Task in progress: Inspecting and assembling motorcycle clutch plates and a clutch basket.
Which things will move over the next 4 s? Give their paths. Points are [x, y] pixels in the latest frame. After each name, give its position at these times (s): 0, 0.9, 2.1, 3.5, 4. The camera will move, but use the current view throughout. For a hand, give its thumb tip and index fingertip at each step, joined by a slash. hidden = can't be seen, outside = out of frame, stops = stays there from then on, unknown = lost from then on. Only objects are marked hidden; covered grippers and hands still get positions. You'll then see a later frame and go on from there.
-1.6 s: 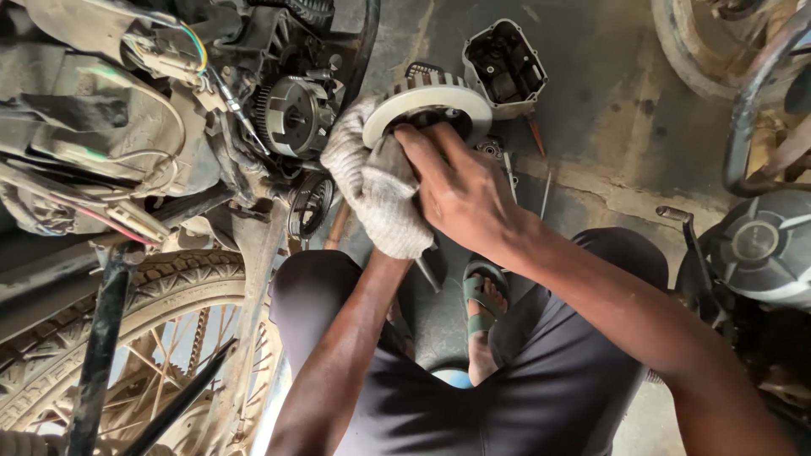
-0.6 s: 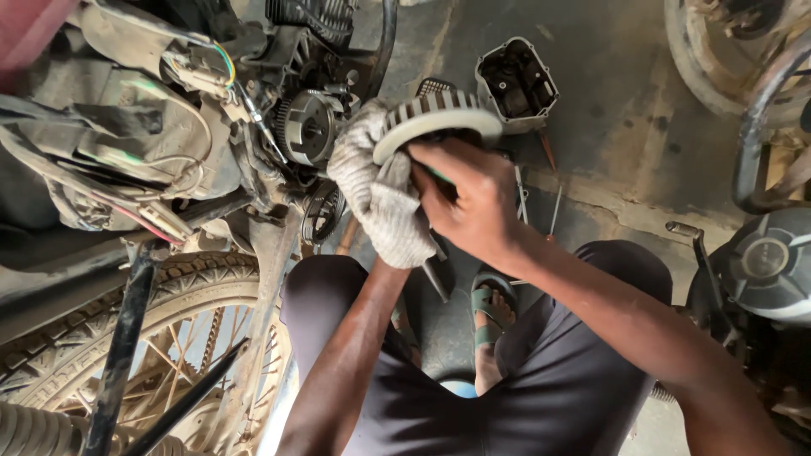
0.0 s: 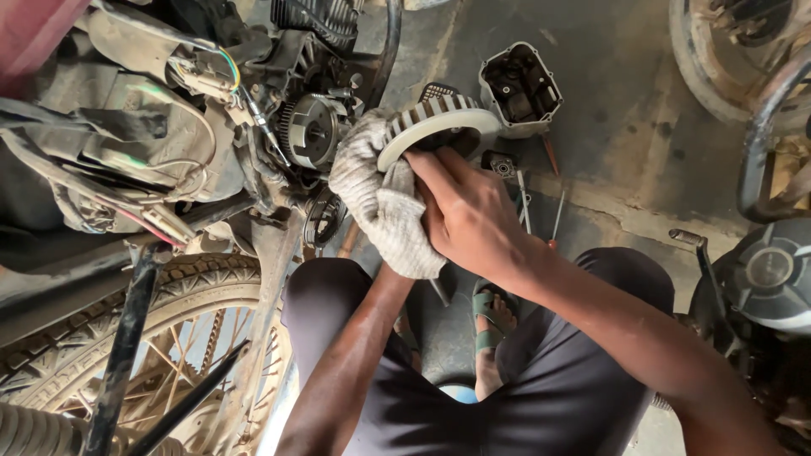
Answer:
silver splined clutch hub: [438, 127] [445, 117] [410, 125] [444, 157] [483, 126]
dirty white rag: [383, 198] [396, 183] [377, 193] [415, 191] [413, 191]
green-handled screwdriver: hidden hidden hidden [506, 152] [549, 119]
left hand: [443, 204]/[430, 170] [425, 198]/[418, 175] [400, 187]/[403, 165] [440, 162]/[432, 150] [441, 182]/[433, 169]
right hand: [431, 190]/[406, 147] [434, 166]/[416, 126] [463, 152]/[474, 108] [457, 169]/[475, 125] [499, 132]/[513, 94]

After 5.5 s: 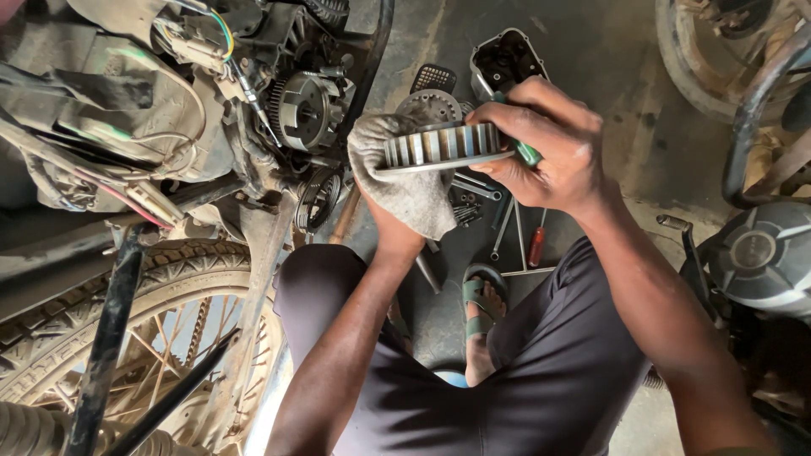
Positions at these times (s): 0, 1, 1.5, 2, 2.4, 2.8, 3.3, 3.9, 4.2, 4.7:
silver splined clutch hub: [445, 147] [481, 93] [462, 112] [443, 146] [454, 132] [444, 132] [384, 142] [435, 105] [427, 117] [422, 129]
dirty white rag: [403, 184] [420, 186] [427, 174] [418, 187] [435, 189] [428, 173] [385, 186] [394, 176] [404, 167] [410, 171]
green-handled screwdriver: [517, 137] [555, 97] [534, 115] [510, 144] [520, 130] [510, 134] [448, 159] [508, 121] [500, 137] [487, 141]
left hand: [438, 160]/[389, 130] [441, 172]/[437, 169] [447, 147]/[449, 133] [425, 149]/[419, 132] [437, 160]/[422, 134] [455, 150]/[390, 109] [397, 149]/[382, 139] [410, 157]/[422, 175] [411, 137]/[413, 138] [404, 144]/[383, 137]
right hand: [468, 156]/[482, 112] [510, 82]/[524, 61] [493, 110]/[510, 79] [462, 164]/[488, 112] [468, 142]/[491, 99] [458, 142]/[483, 102] [413, 169]/[424, 134] [464, 120]/[481, 93] [456, 132]/[477, 101] [447, 146]/[462, 108]

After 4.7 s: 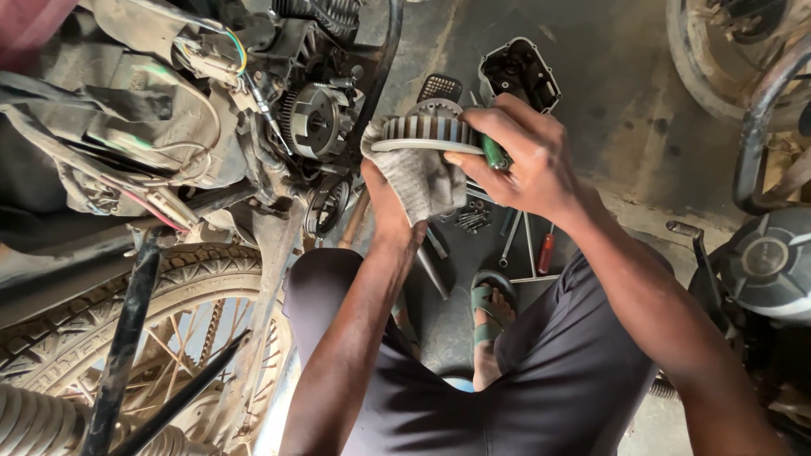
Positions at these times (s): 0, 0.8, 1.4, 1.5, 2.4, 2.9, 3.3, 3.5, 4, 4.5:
silver splined clutch hub: [430, 137] [439, 129] [462, 119] [449, 135] [462, 145] [465, 158] [446, 155] [440, 154] [464, 134] [455, 179]
dirty white rag: [418, 177] [427, 168] [431, 170] [421, 174] [439, 190] [438, 198] [430, 190] [416, 185] [415, 181] [409, 186]
green-handled screwdriver: [492, 148] [508, 127] [533, 105] [515, 124] [522, 116] [521, 122] [504, 140] [490, 139] [534, 108] [500, 139]
left hand: [412, 151]/[392, 145] [428, 140]/[402, 121] [445, 144]/[408, 97] [429, 140]/[412, 105] [430, 149]/[432, 125] [441, 161]/[437, 141] [430, 150]/[407, 134] [412, 154]/[389, 140] [424, 155]/[398, 129] [417, 144]/[406, 142]
right hand: [452, 153]/[467, 116] [469, 124]/[483, 120] [487, 108]/[493, 105] [476, 120]/[490, 118] [478, 125]/[488, 124] [478, 137]/[492, 136] [462, 142]/[478, 136] [456, 141]/[471, 131] [489, 111]/[497, 123] [463, 152]/[497, 155]

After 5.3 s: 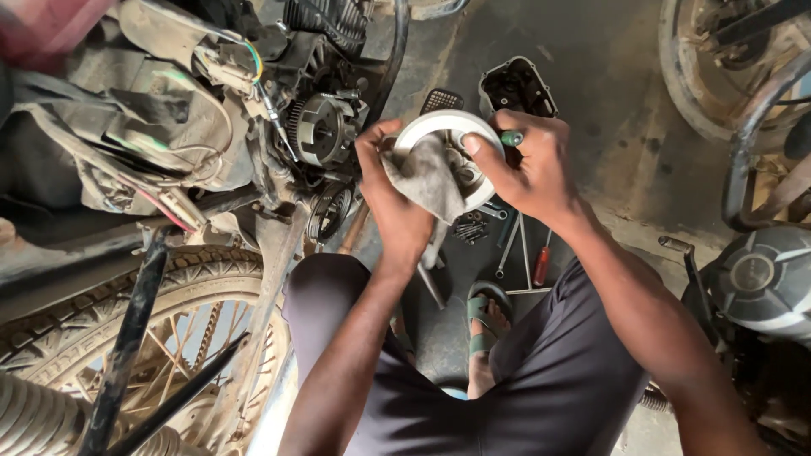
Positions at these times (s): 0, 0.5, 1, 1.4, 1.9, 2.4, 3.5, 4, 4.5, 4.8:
silver splined clutch hub: [449, 157] [443, 157] [442, 156] [436, 160] [473, 138] [460, 180] [453, 160] [430, 169] [436, 166] [441, 157]
dirty white rag: [426, 180] [428, 184] [428, 186] [423, 190] [422, 192] [402, 183] [412, 190] [413, 192] [410, 203] [430, 189]
green-handled screwdriver: [509, 138] [511, 153] [487, 159] [467, 179] [507, 121] [503, 152] [505, 150] [469, 187] [485, 181] [486, 171]
left hand: [438, 154]/[395, 124] [441, 156]/[385, 126] [429, 159]/[385, 138] [417, 160]/[384, 145] [398, 144]/[408, 123] [408, 145]/[411, 134] [421, 166]/[404, 152] [424, 171]/[388, 163] [413, 168]/[375, 154] [434, 168]/[388, 141]
right hand: [473, 137]/[496, 151] [462, 151]/[489, 151] [454, 156]/[479, 148] [448, 168]/[473, 158] [492, 119]/[505, 130] [479, 150]/[503, 157] [473, 141]/[498, 157] [445, 176]/[470, 170] [453, 165]/[476, 159] [460, 156]/[480, 152]

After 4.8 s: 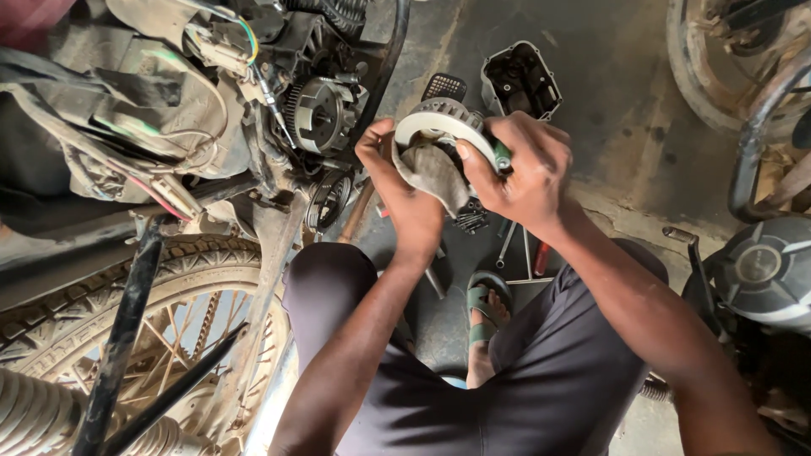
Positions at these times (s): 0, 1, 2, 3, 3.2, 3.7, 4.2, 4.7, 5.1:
silver splined clutch hub: [445, 142] [466, 132] [441, 110] [468, 128] [464, 142] [491, 131] [484, 166] [497, 175] [481, 184]
dirty white rag: [433, 175] [443, 188] [426, 176] [422, 193] [426, 209] [446, 202] [460, 197] [449, 202] [432, 201]
green-handled screwdriver: [501, 152] [532, 152] hidden [491, 241] [478, 238] stops
left hand: [437, 153]/[390, 124] [439, 163]/[431, 153] [418, 153]/[401, 134] [429, 172]/[453, 176] [427, 182]/[429, 168] [450, 167]/[471, 164] [469, 164]/[425, 118] [461, 178]/[400, 126] [447, 160]/[420, 123]
right hand: [465, 141]/[486, 136] [489, 134]/[514, 116] [558, 107]/[551, 109] [499, 237]/[495, 230] [533, 169]/[523, 159] [525, 170]/[500, 46] [493, 183]/[496, 81] [535, 198]/[503, 91] [487, 219]/[467, 121]

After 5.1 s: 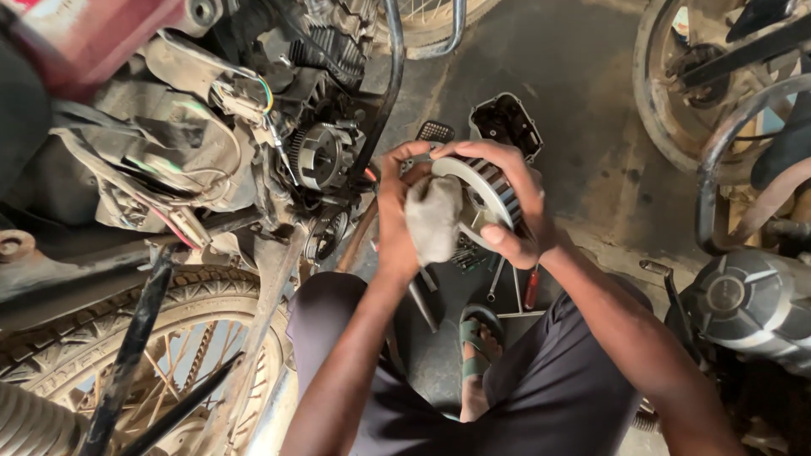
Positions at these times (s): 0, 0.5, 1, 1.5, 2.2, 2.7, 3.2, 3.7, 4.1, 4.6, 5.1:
silver splined clutch hub: [479, 198] [444, 221] [454, 203] [481, 184] [482, 178] [473, 206] [474, 201] [463, 199] [461, 213] [459, 186] [468, 197]
dirty white rag: [433, 218] [419, 223] [424, 226] [424, 208] [453, 201] [430, 225] [440, 217] [443, 227] [433, 231] [450, 224] [437, 210]
left hand: [447, 180]/[423, 148] [444, 201]/[414, 178] [449, 204]/[403, 176] [436, 176]/[408, 150] [471, 183]/[413, 145] [453, 198]/[395, 173] [457, 190]/[426, 156] [429, 195]/[413, 141] [447, 212]/[428, 148] [443, 194]/[417, 143] [433, 171]/[386, 125]
right hand: [485, 227]/[466, 145] [434, 250]/[415, 184] [461, 239]/[445, 168] [515, 204]/[491, 134] [506, 201]/[486, 130] [492, 238]/[472, 162] [474, 228]/[443, 167] [462, 220]/[435, 169] [463, 228]/[433, 183] [466, 205]/[437, 163] [485, 162]/[436, 155]

